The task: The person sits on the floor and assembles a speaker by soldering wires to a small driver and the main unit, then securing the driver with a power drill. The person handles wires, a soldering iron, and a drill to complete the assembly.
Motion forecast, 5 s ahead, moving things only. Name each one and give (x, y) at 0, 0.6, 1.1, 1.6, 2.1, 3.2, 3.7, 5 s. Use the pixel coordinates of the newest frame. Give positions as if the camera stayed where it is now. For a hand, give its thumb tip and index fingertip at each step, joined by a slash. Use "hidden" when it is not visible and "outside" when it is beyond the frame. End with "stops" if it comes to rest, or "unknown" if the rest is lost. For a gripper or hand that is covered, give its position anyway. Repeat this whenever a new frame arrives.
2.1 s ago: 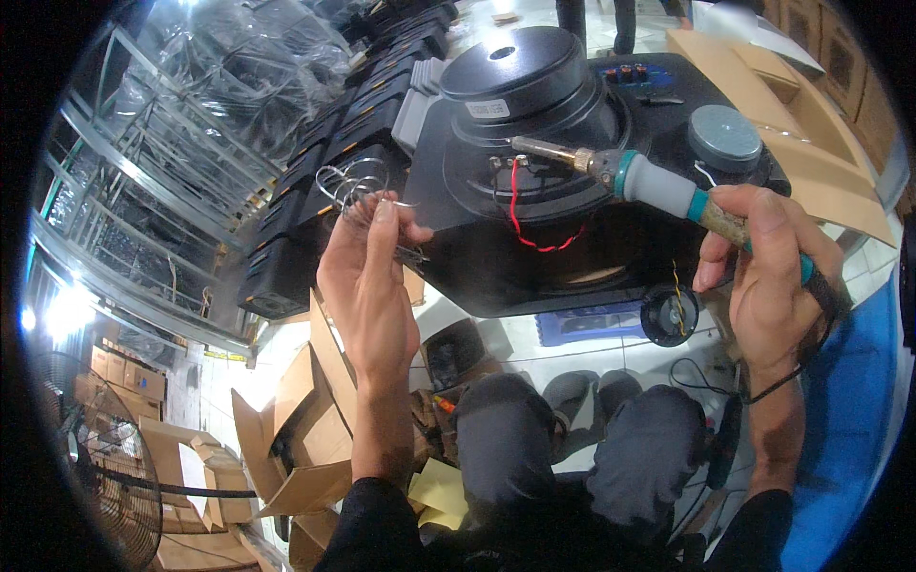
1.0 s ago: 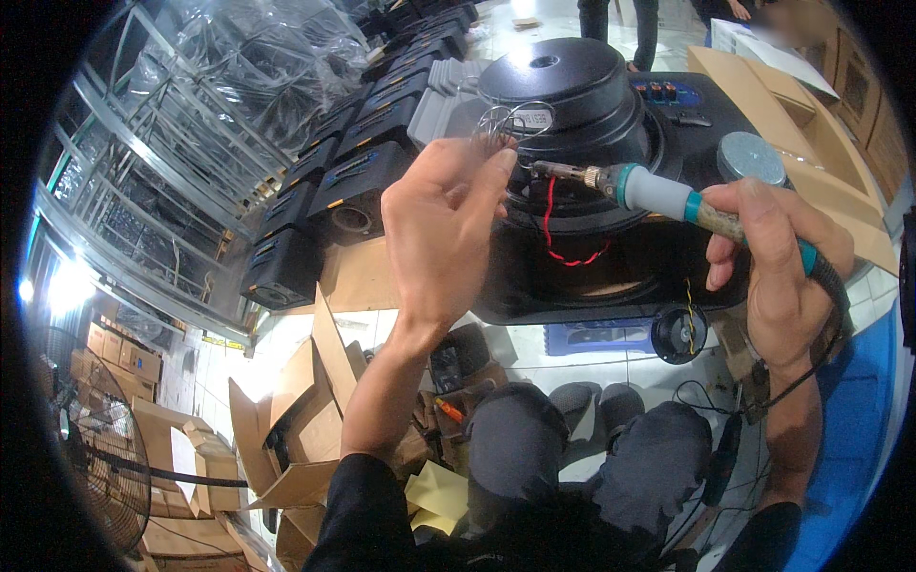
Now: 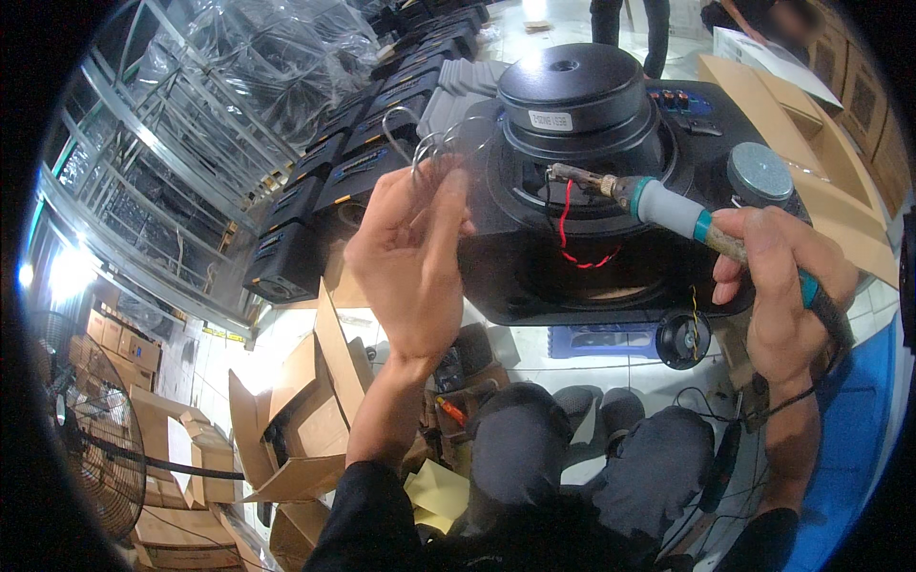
teal and grey soldering iron: (673, 212) (698, 201) (875, 287) (823, 450) (781, 389) hidden hidden hidden
coil of solder wire: (426, 150) (393, 187) (348, 257) (405, 304) (387, 317) (385, 335) (446, 376) hidden
left hand: (455, 179)/(457, 162) (414, 213)/(420, 200) (383, 270)/(394, 260) (423, 308)/(428, 301) (402, 314)/(403, 299) (393, 347)/(391, 333) (461, 383)/(462, 381) (438, 403)/(422, 397)
right hand: (750, 203)/(720, 225) (783, 208)/(744, 215) unknown

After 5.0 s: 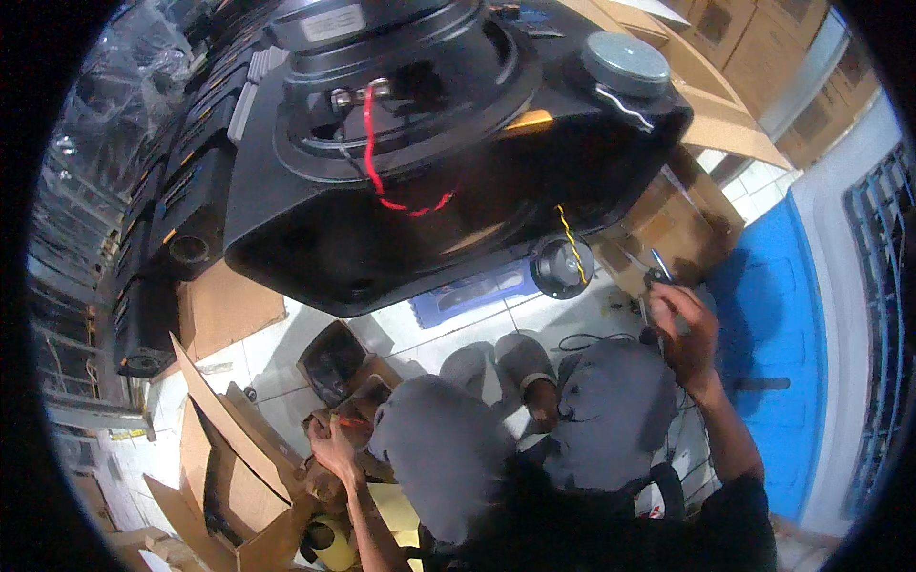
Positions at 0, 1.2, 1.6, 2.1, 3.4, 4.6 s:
small round speaker driver with yellow wire: (561, 266) (590, 271) (587, 254) (589, 233) (585, 218) (584, 220)
left hand: (333, 420)/(316, 420) (575, 301)/(580, 232) (574, 283)/(567, 230) (582, 259)/(567, 216) (564, 249)/(509, 196) (565, 246)/(515, 199)
right hand: (658, 307)/(659, 286) (624, 261)/(606, 267) (617, 268)/(625, 251) (561, 271)/(626, 213) (555, 249)/(623, 203) (551, 249)/(617, 199)

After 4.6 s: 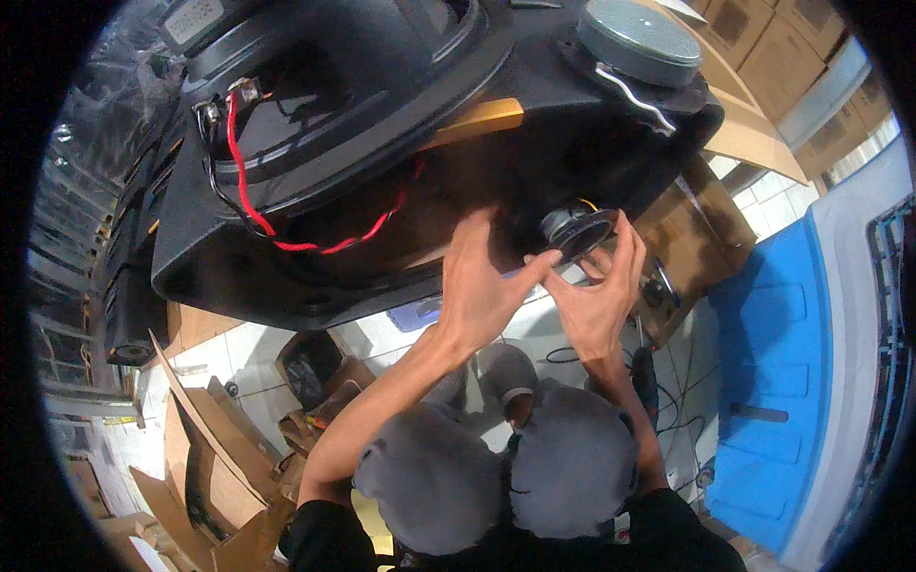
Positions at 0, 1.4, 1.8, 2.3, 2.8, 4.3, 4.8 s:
left hand: (554, 264)/(497, 205) (563, 252)/(529, 216) (564, 254)/(531, 221) (565, 243)/(534, 219) (571, 218)/(538, 203) (585, 287)/(592, 256) (577, 282)/(582, 253)
right hand: (537, 265)/(619, 210) (540, 256)/(617, 206) (566, 256)/(599, 206) (574, 252)/(596, 204) (572, 250)/(586, 197) (575, 270)/(624, 247) (571, 273)/(623, 248)

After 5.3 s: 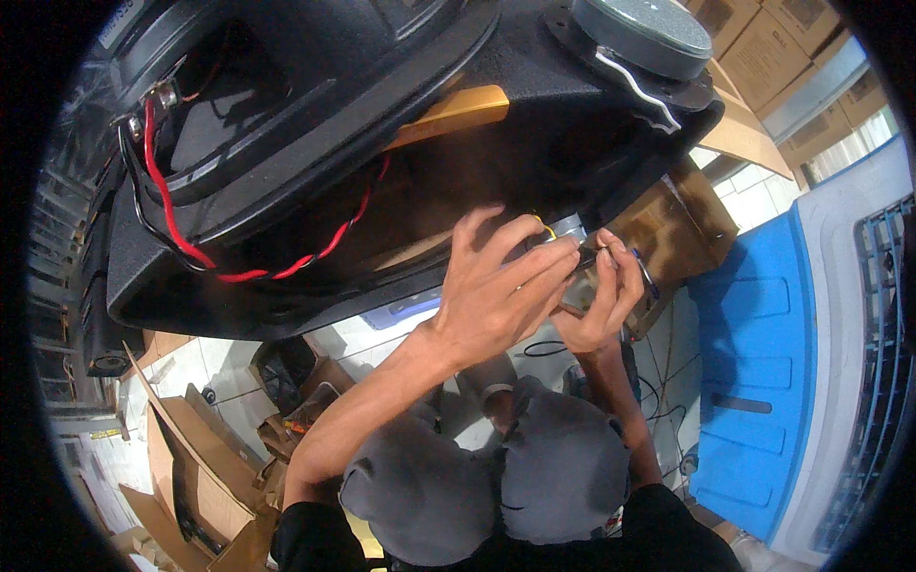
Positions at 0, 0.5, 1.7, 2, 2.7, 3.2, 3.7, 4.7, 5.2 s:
small round speaker driver with yellow wire: (572, 239) (571, 241) (583, 252) (565, 240) (553, 225) (548, 228) (552, 217) (534, 208) (557, 209)
left hand: (555, 286)/(567, 261) (555, 283)/(572, 259) (548, 301)/(551, 273) (536, 265)/(468, 204) (528, 254)/(469, 211) (531, 229)/(479, 232) (524, 218)/(478, 227) (507, 230)/(455, 220) (533, 225)/(479, 223)
right hand: (550, 271)/(605, 248) (547, 273)/(599, 249) (541, 281)/(634, 246) (524, 275)/(609, 222) (516, 252)/(605, 200) (516, 243)/(581, 193) (565, 222)/(619, 206) (574, 190)/(580, 195) (585, 248)/(578, 251)

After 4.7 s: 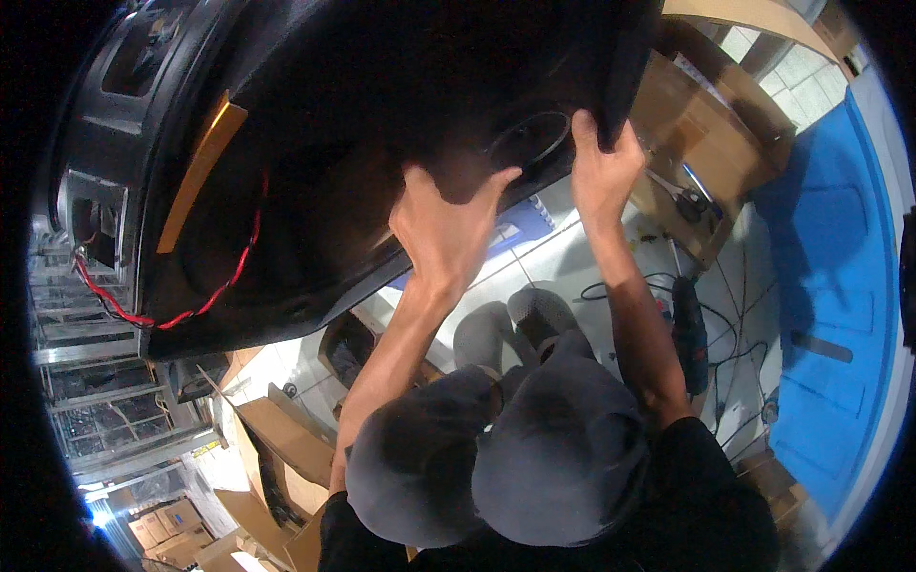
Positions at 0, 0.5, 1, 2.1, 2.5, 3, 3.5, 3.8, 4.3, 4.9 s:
small round speaker driver with yellow wire: (528, 142) (553, 136) hidden hidden (554, 138) (537, 134) (526, 133) (524, 132) (509, 129) (523, 129)
left hand: (505, 174)/(442, 179) (531, 162)/(472, 174) (569, 137)/(544, 132) (549, 167)/(499, 171) (537, 163)/(468, 160) (520, 168)/(451, 169) (511, 166)/(441, 177) (511, 166)/(436, 173) (502, 163)/(406, 154) (500, 160)/(426, 162)
right hand: (569, 110)/(586, 113) (606, 174)/(603, 179) (554, 311)/(564, 301) (510, 351)/(512, 341) (599, 281)/(595, 270) (672, 220)/(670, 220) (666, 224)/(660, 222) (670, 227)/(662, 223) (670, 365)/(687, 328) (663, 334)/(655, 323)

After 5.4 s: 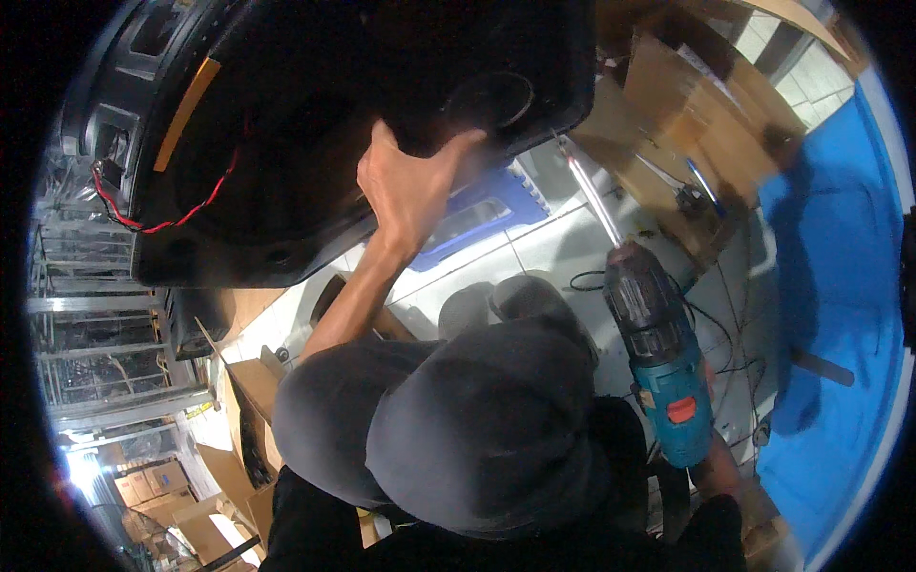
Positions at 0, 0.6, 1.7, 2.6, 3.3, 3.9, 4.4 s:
teal cordless drill: (658, 343) (651, 310) (646, 297) (648, 289) (656, 278) (652, 268) (649, 261)
small screw: (555, 136) (540, 83) (536, 74) (536, 70) (552, 69) hidden hidden
left hand: (467, 135)/(399, 130) (471, 133)/(408, 134) (468, 129)/(389, 123) (467, 134)/(389, 125) (473, 130)/(417, 137) stops
right hand: (658, 335)/(636, 327) (635, 332)/(645, 295) (631, 336)/(647, 291) (637, 327)/(650, 287) (640, 321)/(653, 283) (643, 314)/(653, 279) (645, 301)/(654, 269)

